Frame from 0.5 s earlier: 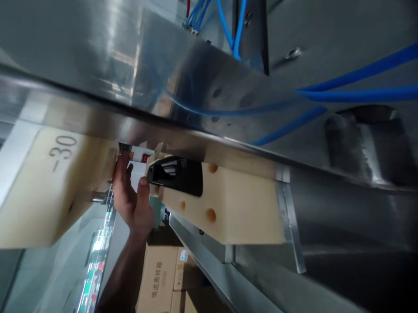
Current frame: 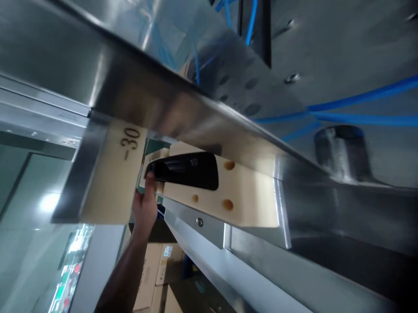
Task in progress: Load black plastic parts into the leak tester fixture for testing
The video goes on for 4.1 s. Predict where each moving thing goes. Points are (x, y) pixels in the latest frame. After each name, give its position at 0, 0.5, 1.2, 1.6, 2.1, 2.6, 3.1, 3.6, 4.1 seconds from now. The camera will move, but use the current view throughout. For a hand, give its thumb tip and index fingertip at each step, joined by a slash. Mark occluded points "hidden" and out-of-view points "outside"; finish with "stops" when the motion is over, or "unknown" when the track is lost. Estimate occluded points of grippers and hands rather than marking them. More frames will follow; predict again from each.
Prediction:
black plastic part: (182, 170) (186, 174) (170, 177) (169, 174) (169, 174) (169, 174) (168, 173) (172, 171) (159, 180)
left hand: (150, 174)/(131, 153) (162, 188)/(168, 163) (161, 183)/(163, 169) (161, 182)/(163, 168) (159, 182)/(162, 167) (156, 180)/(162, 167) (162, 181)/(165, 165) (169, 181)/(169, 164) (166, 201)/(155, 177)

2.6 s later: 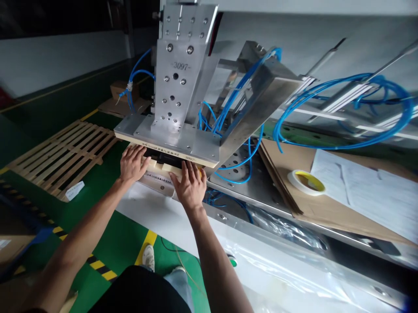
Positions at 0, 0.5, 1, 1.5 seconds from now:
black plastic part: (165, 159) (163, 158) (163, 157) (155, 158)
left hand: (148, 156)/(148, 149) (155, 160)/(156, 150) (160, 162)/(157, 151) (154, 171)/(151, 155)
right hand: (171, 171)/(182, 159) (161, 170)/(171, 156) (159, 169)/(168, 156) (158, 180)/(167, 164)

